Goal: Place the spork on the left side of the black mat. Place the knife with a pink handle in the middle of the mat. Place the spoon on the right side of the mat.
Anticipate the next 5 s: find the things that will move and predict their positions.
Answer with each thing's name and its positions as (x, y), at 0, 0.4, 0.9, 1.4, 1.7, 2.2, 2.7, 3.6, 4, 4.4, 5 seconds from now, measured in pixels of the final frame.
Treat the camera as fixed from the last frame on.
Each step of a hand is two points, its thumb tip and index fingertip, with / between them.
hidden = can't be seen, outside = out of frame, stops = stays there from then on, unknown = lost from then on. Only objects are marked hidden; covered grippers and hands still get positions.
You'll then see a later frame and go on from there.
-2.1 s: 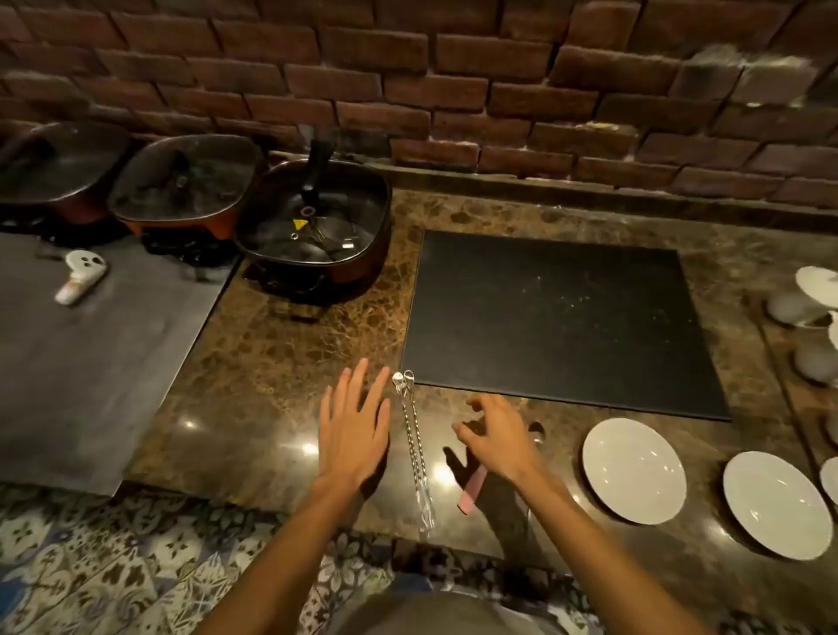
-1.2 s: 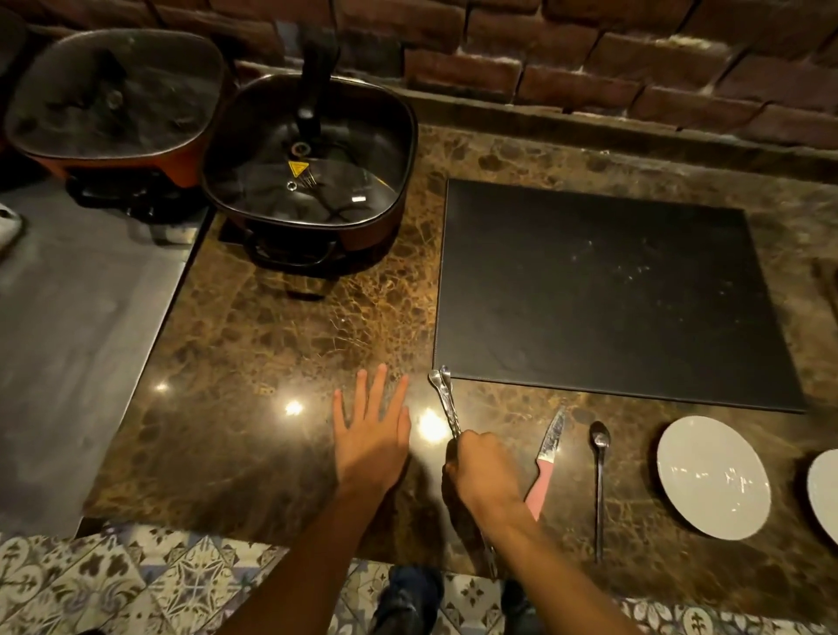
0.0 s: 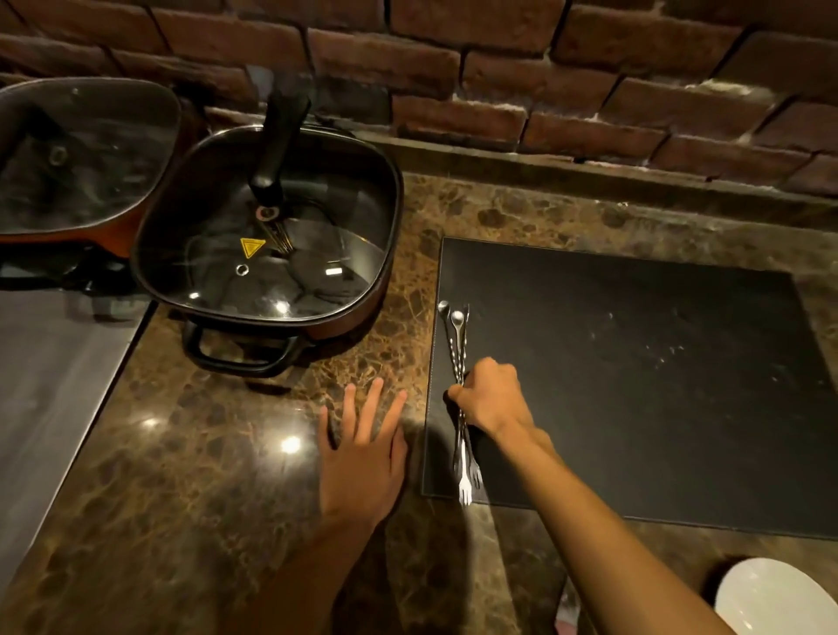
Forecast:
pink-handled knife: (567, 615) (567, 615) (561, 633) (563, 600) (562, 481) (544, 387) (541, 398) stops
metal spoon: outside outside outside outside outside outside outside outside (647, 514) (623, 407) (624, 409)
right hand: (455, 391)/(471, 402) (508, 439)/(521, 471) outside (547, 627)/outside (557, 507)/(575, 520) (536, 405)/(553, 411) (582, 425)/(594, 456) outside (644, 513)/(650, 533) (615, 407)/(631, 417) (649, 431)/(658, 438)

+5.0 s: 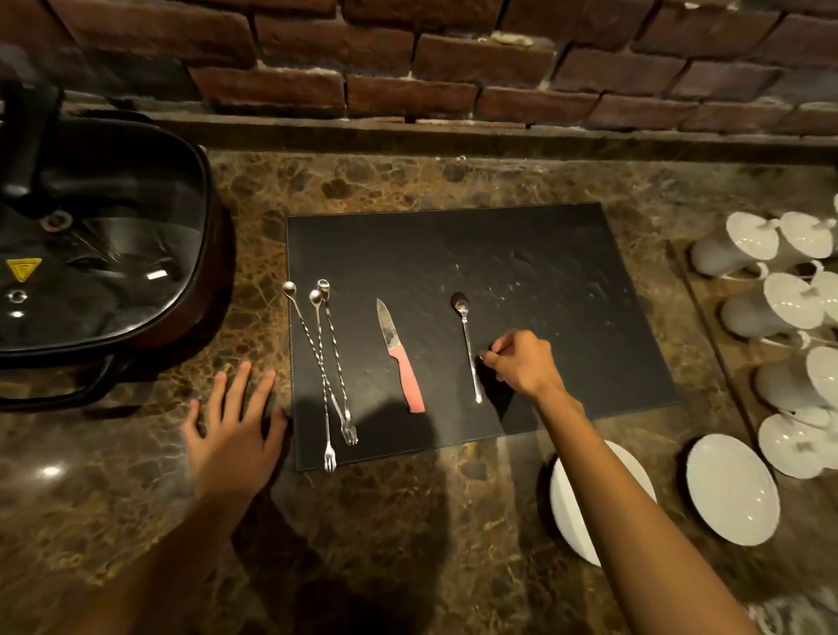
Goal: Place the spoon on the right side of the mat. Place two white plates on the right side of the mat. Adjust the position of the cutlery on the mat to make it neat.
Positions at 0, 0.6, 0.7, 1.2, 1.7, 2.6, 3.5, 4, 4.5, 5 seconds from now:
small white plate: (604, 503) (604, 503) (604, 503) (597, 496) (587, 390) (553, 268) stops
small white plate: (732, 490) (732, 490) (732, 490) (732, 490) (732, 490) (732, 490) (632, 421) (572, 368) (577, 359) (585, 361)
left hand: (271, 410)/(261, 378) (282, 441)/(273, 409) (329, 474)/(326, 439) (515, 490)/(507, 460) (514, 489)/(504, 457) (513, 493)/(508, 458) (509, 491)/(503, 451) (509, 487)/(506, 453) (512, 491)/(510, 457) (275, 463)/(273, 426)
right hand: (488, 359)/(495, 363) (607, 478)/(620, 467) (618, 480)/(635, 466) (636, 474)/(634, 461) (628, 392)/(627, 396) (613, 322)/(612, 325) (659, 389)/(660, 394) (610, 351)/(611, 360) (625, 356)/(631, 360) (488, 409)/(481, 402)

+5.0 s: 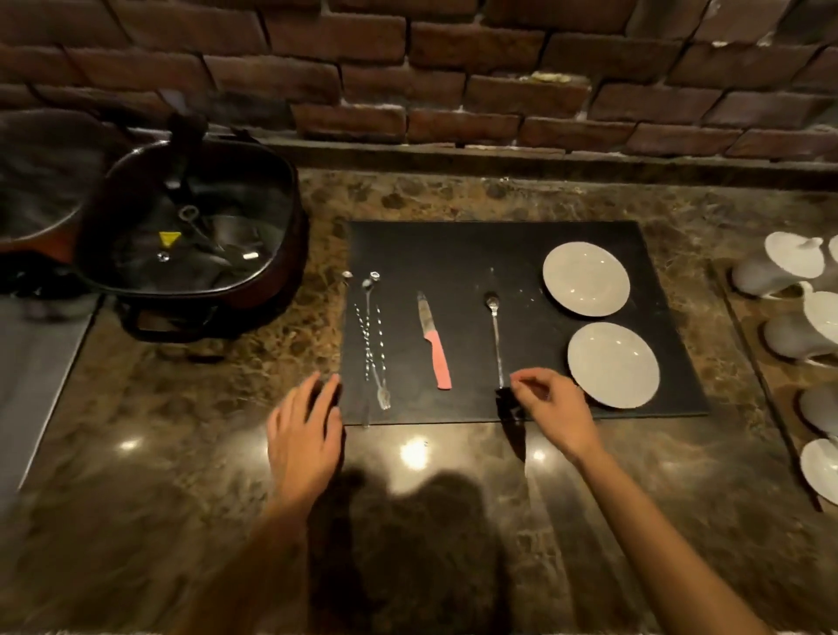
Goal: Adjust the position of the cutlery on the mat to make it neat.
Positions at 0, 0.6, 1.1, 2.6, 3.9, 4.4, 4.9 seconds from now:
twisted metal spork: (365, 339) (365, 339) (365, 339) (371, 341) (390, 340) stops
twisted metal spork: (381, 338) (381, 338) (401, 335) (411, 338) stops
left hand: (328, 411)/(328, 383) (293, 365)/(295, 339) stops
right hand: (512, 388)/(506, 382) (393, 344)/(393, 342) (403, 331)/(402, 333) (377, 352)/(378, 354) (373, 349)/(380, 346) (367, 354)/(362, 339) (365, 355)/(359, 338)

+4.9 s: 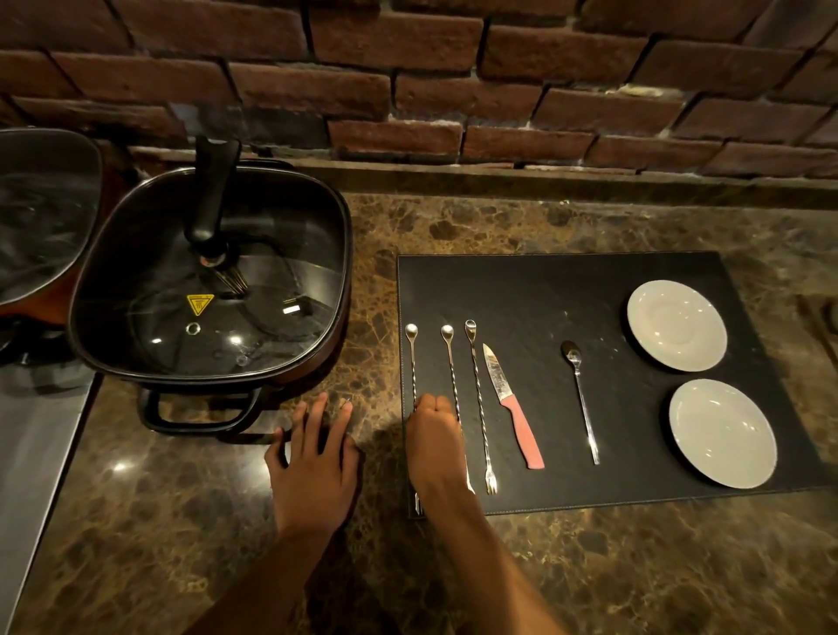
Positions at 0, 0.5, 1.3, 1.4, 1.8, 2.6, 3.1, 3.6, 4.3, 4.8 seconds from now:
pink-handled knife: (511, 405) (511, 405) (511, 405) (511, 405) (511, 405) (516, 405) (537, 414) (538, 410) (548, 408) (546, 408)
right hand: (429, 428)/(419, 405) (462, 418)/(453, 420) (463, 429)/(452, 414) (461, 423)/(452, 414) (486, 430)/(483, 420) (509, 419)/(513, 414) (540, 434)/(546, 435) (534, 427)/(545, 426) (545, 420)/(550, 426) (588, 428)/(593, 429)

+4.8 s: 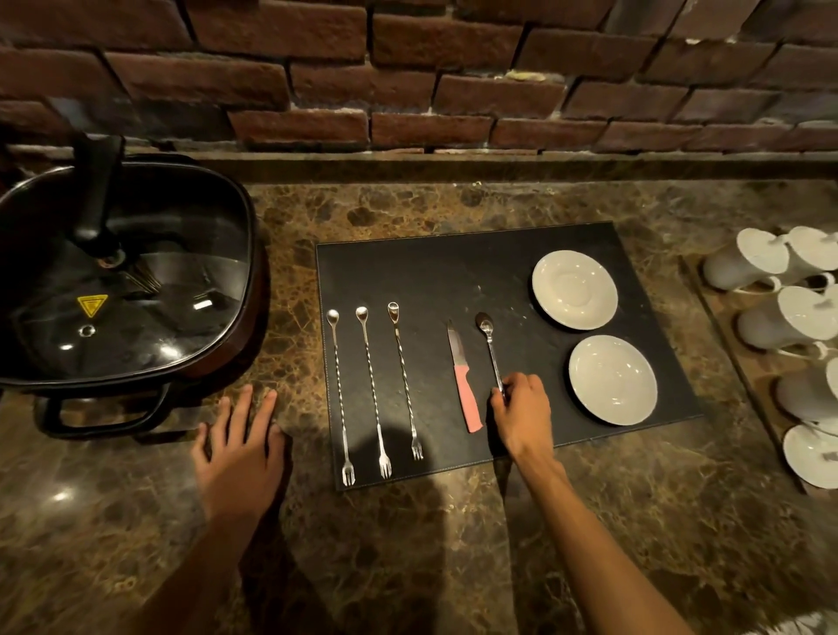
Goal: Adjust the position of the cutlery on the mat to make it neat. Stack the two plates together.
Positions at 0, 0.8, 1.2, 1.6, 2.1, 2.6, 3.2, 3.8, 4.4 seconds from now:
metal spoon: (495, 365) (523, 353) (522, 353) (525, 356) (545, 344) stops
small white plate: (613, 380) (613, 380) (613, 380) (613, 380) (613, 380) (611, 378) (591, 316) (563, 291) (565, 290)
left hand: (268, 429)/(262, 397) (294, 416)/(287, 385) (302, 414)/(289, 385) (302, 410)/(293, 381) (450, 426)/(442, 412) (613, 398)/(608, 403) (572, 316)/(565, 303) (541, 288)/(528, 272) (542, 288)/(532, 285)
right hand: (497, 389)/(502, 389) (526, 383)/(533, 379) (527, 383)/(533, 380) (525, 384)/(536, 377) (591, 390)/(591, 379) (654, 373)/(665, 364) (644, 307)/(635, 309) (611, 282)/(612, 276) (612, 281)/(605, 283)

